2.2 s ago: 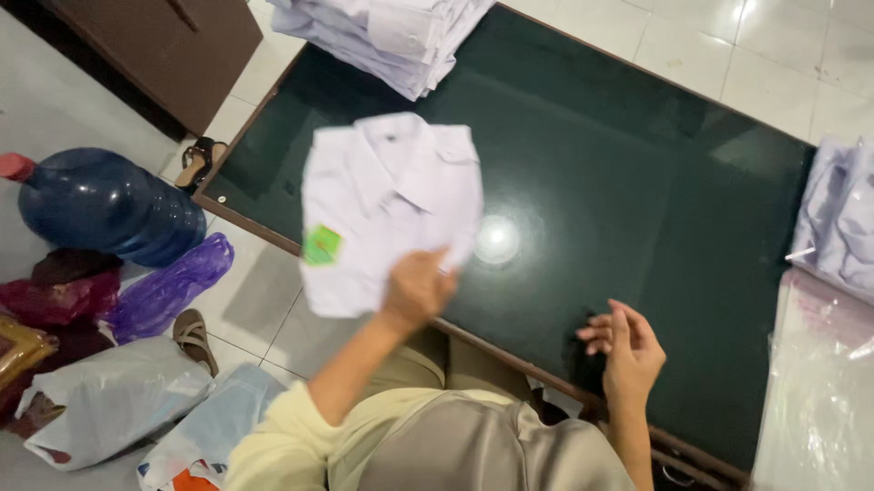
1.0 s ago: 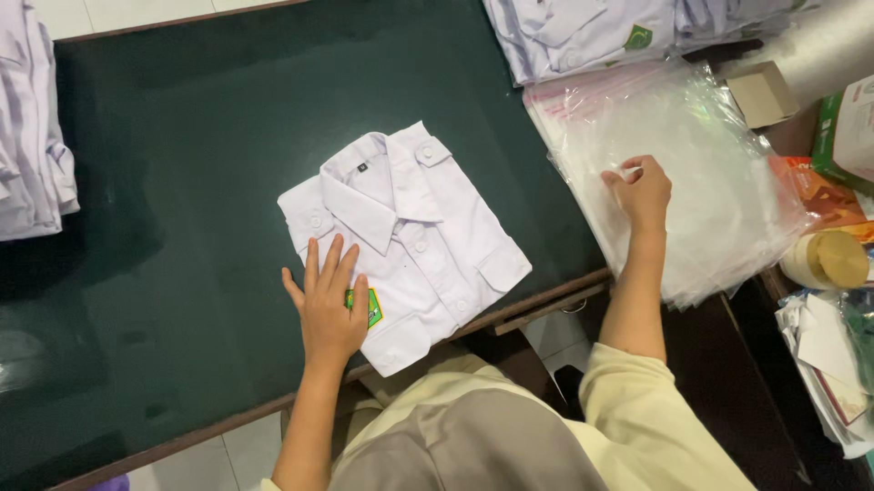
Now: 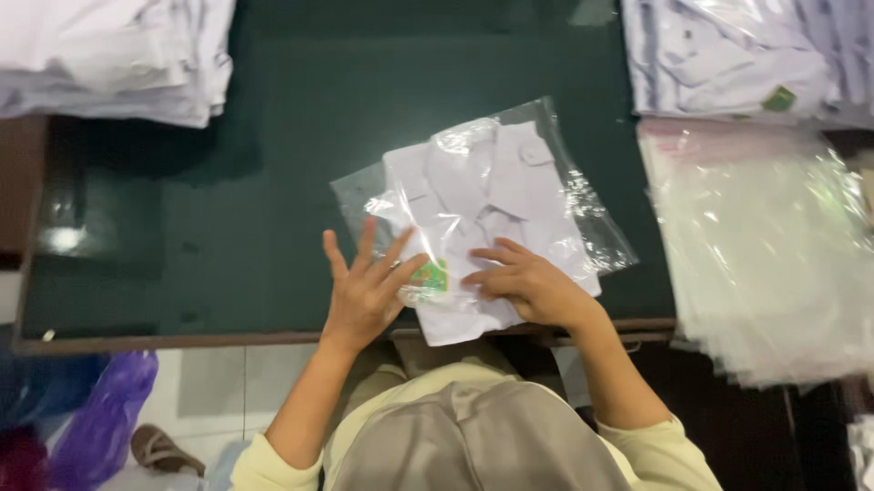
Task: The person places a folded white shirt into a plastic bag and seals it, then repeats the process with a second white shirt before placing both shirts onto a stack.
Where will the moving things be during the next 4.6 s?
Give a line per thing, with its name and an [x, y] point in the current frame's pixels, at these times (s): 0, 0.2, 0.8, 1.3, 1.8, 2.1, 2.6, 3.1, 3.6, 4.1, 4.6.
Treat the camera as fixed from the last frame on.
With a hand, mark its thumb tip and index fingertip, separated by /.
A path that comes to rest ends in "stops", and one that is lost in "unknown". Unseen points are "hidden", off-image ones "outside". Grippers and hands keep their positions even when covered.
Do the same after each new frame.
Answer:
folded white shirt with green badge: [489, 229] [489, 229] [489, 229] [489, 229] [489, 229] [489, 229] [489, 229] [489, 229] [488, 240] [550, 255] [557, 255]
clear plastic bag: [485, 218] [468, 206] [448, 234] [382, 216] [363, 213] [369, 214] [384, 217] [364, 224] [305, 218] [308, 204] [308, 204]
left hand: [416, 283]/[429, 262] [413, 304]/[421, 296] [387, 315]/[390, 315] [393, 274]/[390, 247] [445, 281]/[451, 275] [459, 292]/[462, 283] [416, 284]/[423, 281] [441, 302]/[447, 268] [428, 307]/[406, 281] [476, 275]/[480, 266] [496, 245]/[460, 241]
right hand: [494, 294]/[489, 308] [511, 290]/[501, 280] [574, 220]/[577, 219] [482, 287]/[489, 277] [478, 274]/[475, 281] [490, 262]/[471, 259] [489, 267]/[487, 278] [494, 265]/[482, 252] [536, 245]/[565, 240] [578, 231]/[636, 202] [575, 234]/[632, 212]

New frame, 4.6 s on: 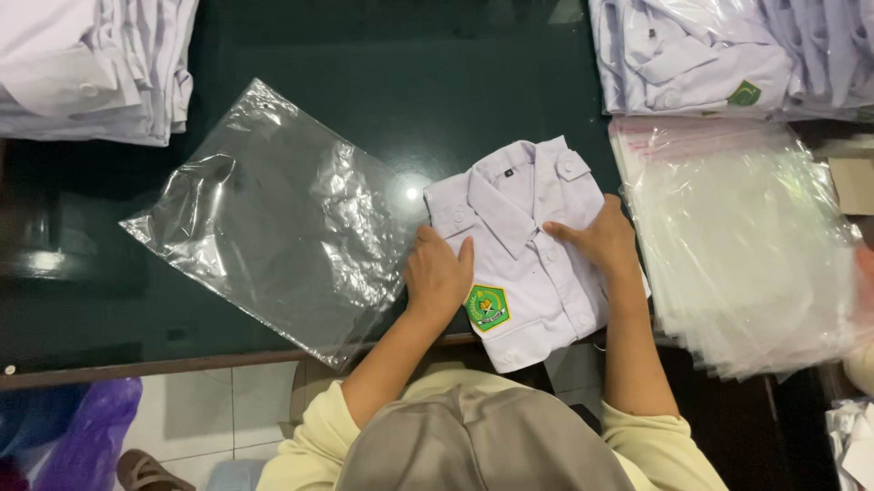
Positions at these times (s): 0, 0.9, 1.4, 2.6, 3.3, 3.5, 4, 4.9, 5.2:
left hand: [470, 248]/[434, 246] [444, 225]/[433, 240] [468, 222]/[443, 222] [456, 206]/[455, 214] [437, 219]/[430, 238] [455, 207]/[439, 225] [451, 216]/[441, 220] [455, 210]/[454, 207] [451, 249]/[438, 269]
right hand: [548, 234]/[604, 209] [559, 229]/[627, 193] [445, 321]/[472, 293] [475, 296]/[484, 308] [587, 195]/[599, 186] [589, 182]/[601, 185] [578, 184]/[592, 191] [590, 185]/[588, 188] [609, 201]/[614, 204]

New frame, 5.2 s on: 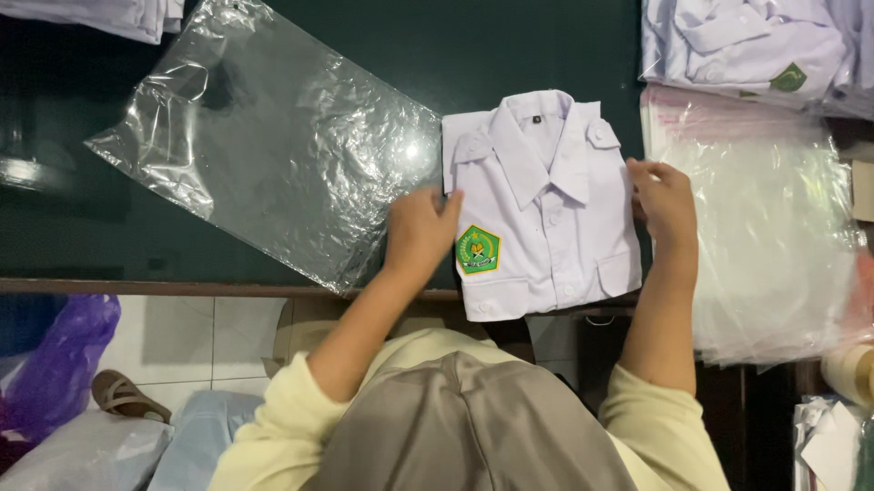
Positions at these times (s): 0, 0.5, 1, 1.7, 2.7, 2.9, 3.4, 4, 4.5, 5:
folded white shirt with green badge: [542, 210] [542, 209] [541, 208] [530, 223] [536, 223] [536, 226] [534, 226] [526, 227] [533, 233] [535, 228]
left hand: [465, 200]/[447, 219] [494, 251]/[469, 258] [488, 259]/[480, 258] [464, 273]/[453, 251] [458, 215]/[427, 218] [481, 193]/[432, 203] [502, 196]/[446, 190] [499, 199]/[447, 173] [515, 206]/[473, 175] [545, 220]/[519, 187]
right hand: [631, 172]/[635, 177] [616, 194]/[613, 199] [622, 194]/[618, 198] [612, 238]/[627, 242] [641, 180]/[664, 184] [558, 176]/[620, 185] [552, 184]/[617, 197] [553, 194]/[586, 212] [555, 206]/[601, 213] [477, 246]/[562, 173]

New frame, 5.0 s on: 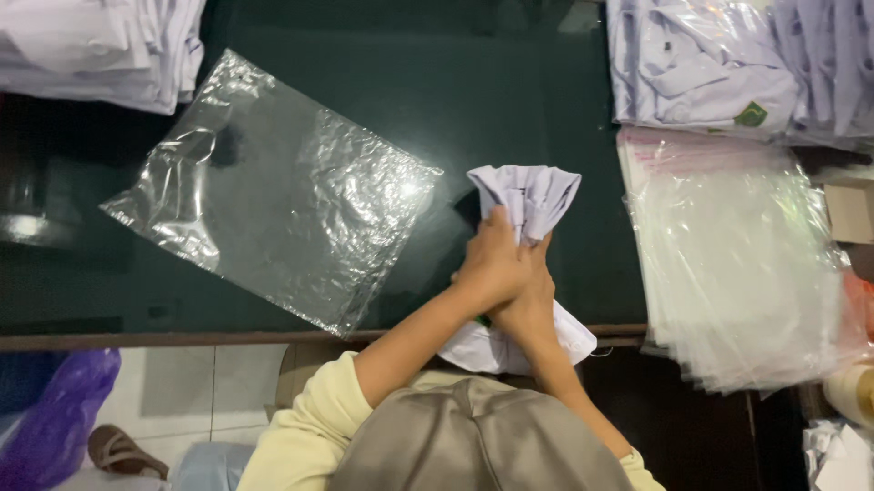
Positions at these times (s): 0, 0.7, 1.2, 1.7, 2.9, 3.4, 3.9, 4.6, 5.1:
folded white shirt with green badge: [522, 266] [507, 253] [567, 253] [578, 315] [505, 288] [522, 259] [537, 239] [591, 253] [527, 240]
clear plastic bag: [275, 195] [275, 195] [281, 207] [342, 190] [407, 191] [516, 231] [548, 243] [595, 262] [530, 239]
left hand: [531, 257]/[505, 227] [497, 258]/[490, 216] [385, 289]/[387, 280] [397, 245]/[403, 240] [528, 291]/[549, 262] [585, 420]/[612, 399] [590, 435]/[576, 407] [570, 382]/[520, 267] [462, 284]/[473, 271]
right hand: [467, 286]/[543, 215] [499, 257]/[534, 212] [572, 242]/[570, 247] [580, 307]/[573, 305] [504, 305]/[501, 304] [520, 270]/[527, 267] [537, 264]/[550, 249] [570, 255]/[578, 234] [515, 229]/[526, 215]

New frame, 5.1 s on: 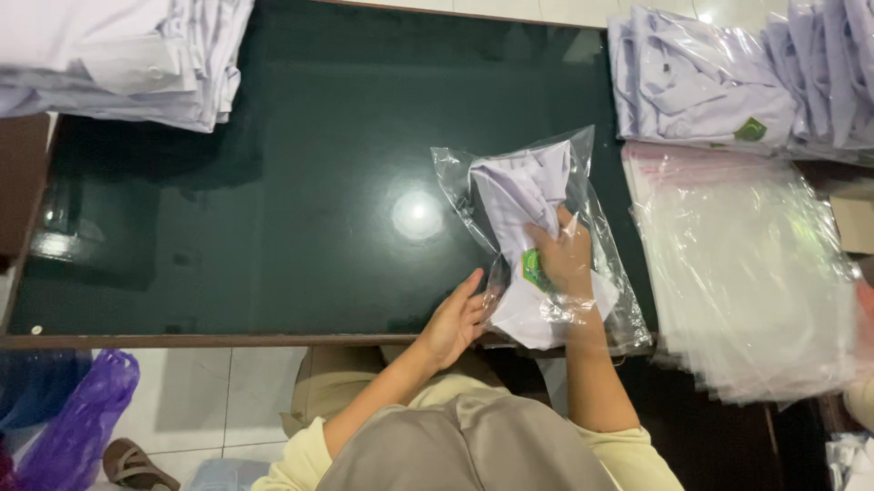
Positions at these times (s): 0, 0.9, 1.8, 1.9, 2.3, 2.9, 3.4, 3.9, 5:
folded white shirt with green badge: [539, 245] [536, 246] [528, 241] [527, 244] [531, 258] [533, 242] [522, 227] [516, 218] [443, 173]
clear plastic bag: [542, 243] [536, 240] [527, 234] [527, 236] [530, 250] [534, 240] [522, 228] [516, 221] [443, 177]
left hand: [477, 287]/[487, 276] [505, 320]/[488, 286] [481, 299]/[482, 294] [477, 302]/[481, 295] [477, 308]/[479, 299] [494, 309]/[472, 300] [495, 306]/[469, 290] [503, 298]/[481, 295] [426, 287]/[430, 234]
right hand: [527, 235]/[538, 222] [548, 243]/[575, 208] [452, 267]/[441, 228] [454, 268]/[443, 231] [498, 323]/[486, 285] [494, 343]/[486, 278] [508, 321]/[496, 281] [491, 336]/[509, 268] [549, 269]/[556, 248]

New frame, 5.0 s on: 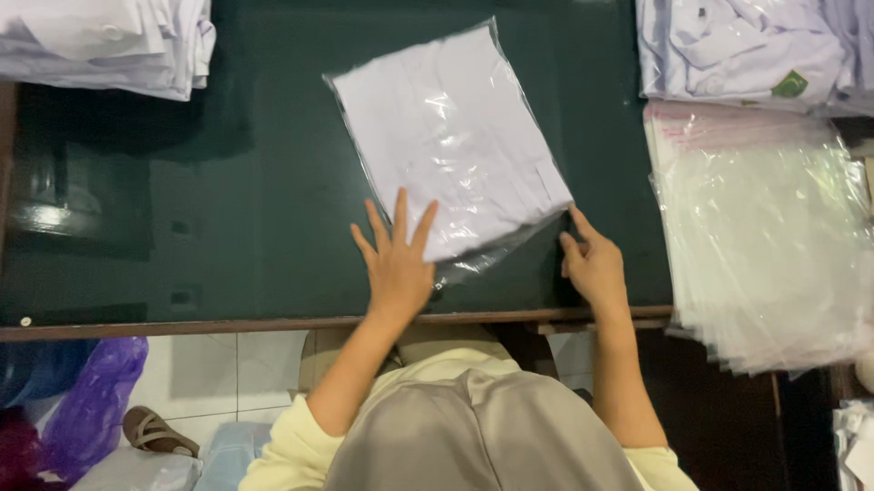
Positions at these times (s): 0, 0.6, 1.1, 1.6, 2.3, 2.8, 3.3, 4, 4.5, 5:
folded white shirt with green badge: [448, 143] [455, 133] [455, 138] [459, 138] [462, 137] [461, 134] [460, 136] [468, 158] stops
clear plastic bag: [448, 149] [454, 139] [455, 144] [459, 143] [461, 145] [463, 143] [460, 144] [469, 159] stops
left hand: [432, 268]/[436, 213] [422, 255]/[440, 215] [409, 250]/[429, 212] [478, 253]/[478, 214] [509, 244]/[524, 214] [500, 243]/[527, 229] [510, 265]/[497, 246] [524, 244]/[521, 239] [526, 242]/[514, 239] [533, 240]/[515, 237]
right hand: [562, 247]/[570, 222] [566, 213]/[570, 213] [544, 228]/[569, 220] [583, 239]/[582, 227] [574, 251]/[558, 239] [581, 238]/[560, 240] [568, 229]/[568, 235] [572, 239]/[573, 236] [584, 232]/[588, 232] [573, 228]/[582, 233]

